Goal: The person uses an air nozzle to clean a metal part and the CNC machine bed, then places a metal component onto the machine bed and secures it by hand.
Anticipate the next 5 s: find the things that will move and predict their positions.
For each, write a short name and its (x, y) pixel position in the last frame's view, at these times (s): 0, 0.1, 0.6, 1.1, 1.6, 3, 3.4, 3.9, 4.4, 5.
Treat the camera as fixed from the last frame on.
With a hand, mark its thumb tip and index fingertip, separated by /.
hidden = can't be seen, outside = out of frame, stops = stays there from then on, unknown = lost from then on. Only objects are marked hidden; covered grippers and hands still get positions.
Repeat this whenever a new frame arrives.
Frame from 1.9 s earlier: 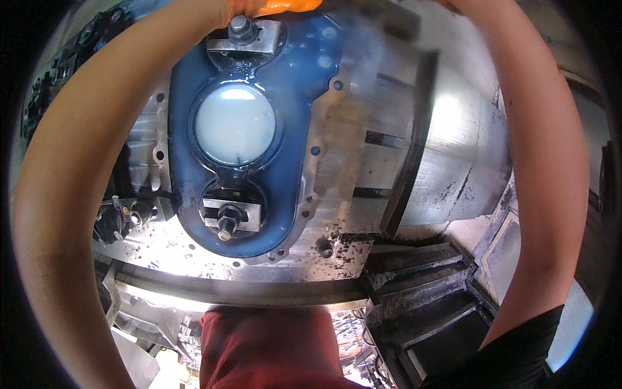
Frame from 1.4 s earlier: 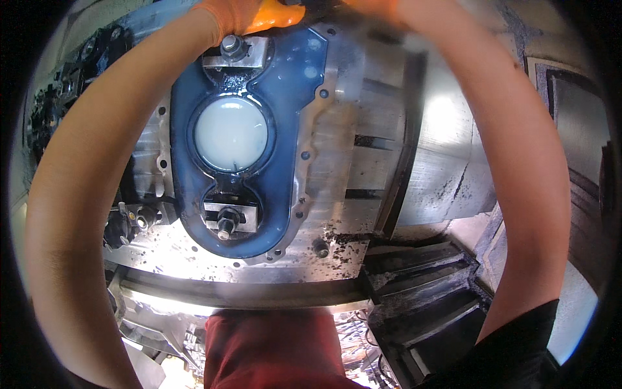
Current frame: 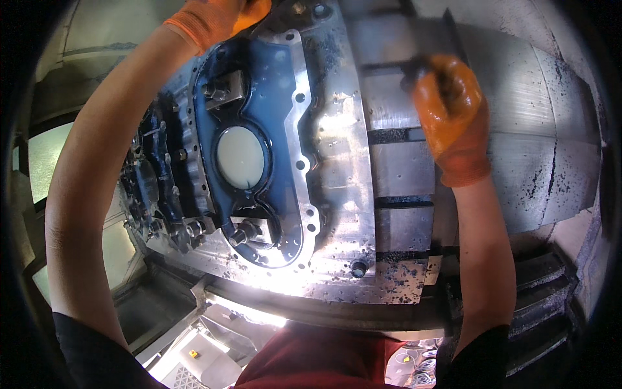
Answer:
left hand: (264, 3)/outside outside (255, 4)/(245, 2) (284, 30)/(269, 19) (272, 30)/(272, 1) (260, 19)/outside (259, 14)/outside (250, 20)/(248, 2) (251, 14)/outside (253, 11)/outside
right hand: (410, 81)/(419, 69) (417, 84)/(425, 69) (460, 113)/(469, 91) (448, 165)/(456, 143) (356, 21)/outside (285, 25)/outside (287, 25)/outside (282, 27)/outside (290, 22)/outside (285, 26)/outside

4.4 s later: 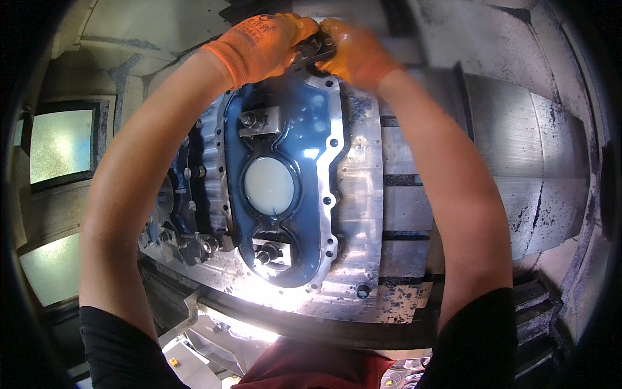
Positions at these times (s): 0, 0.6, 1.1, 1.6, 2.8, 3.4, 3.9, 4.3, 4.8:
left hand: (290, 49)/(300, 35) (293, 46)/(299, 25) (306, 49)/(301, 33) (298, 45)/(292, 34) (289, 76)/(294, 66) (304, 64)/(310, 55) (306, 71)/(320, 53) (303, 32)/(287, 23) (310, 43)/(306, 31)
right hand: (321, 60)/(320, 33) (316, 64)/(317, 28) (318, 57)/(315, 24) (314, 62)/(314, 27) (340, 40)/(324, 18) (329, 44)/(326, 18) (330, 43)/(321, 17) (326, 42)/(318, 15) (340, 26)/(334, 19)

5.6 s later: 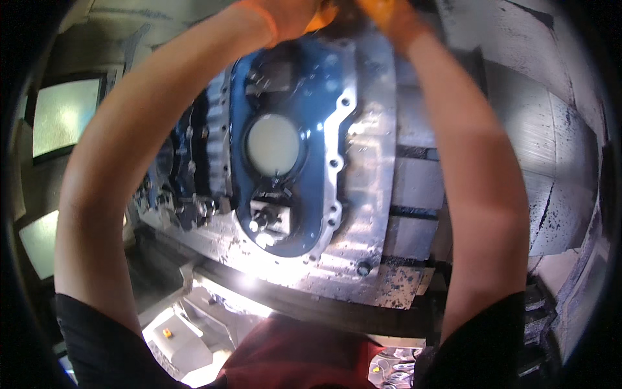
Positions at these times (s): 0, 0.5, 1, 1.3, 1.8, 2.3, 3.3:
left hand: (327, 7)/outside (340, 4)/(320, 8) (283, 33)/(271, 10) (224, 202)/(216, 194) (234, 189)/(219, 163) (324, 45)/(323, 27) (319, 42)/(315, 25)
right hand: outside (453, 28)/(461, 15) (446, 183)/(449, 147) (431, 232)/(434, 200) (388, 79)/(401, 27) (359, 21)/outside (355, 15)/outside

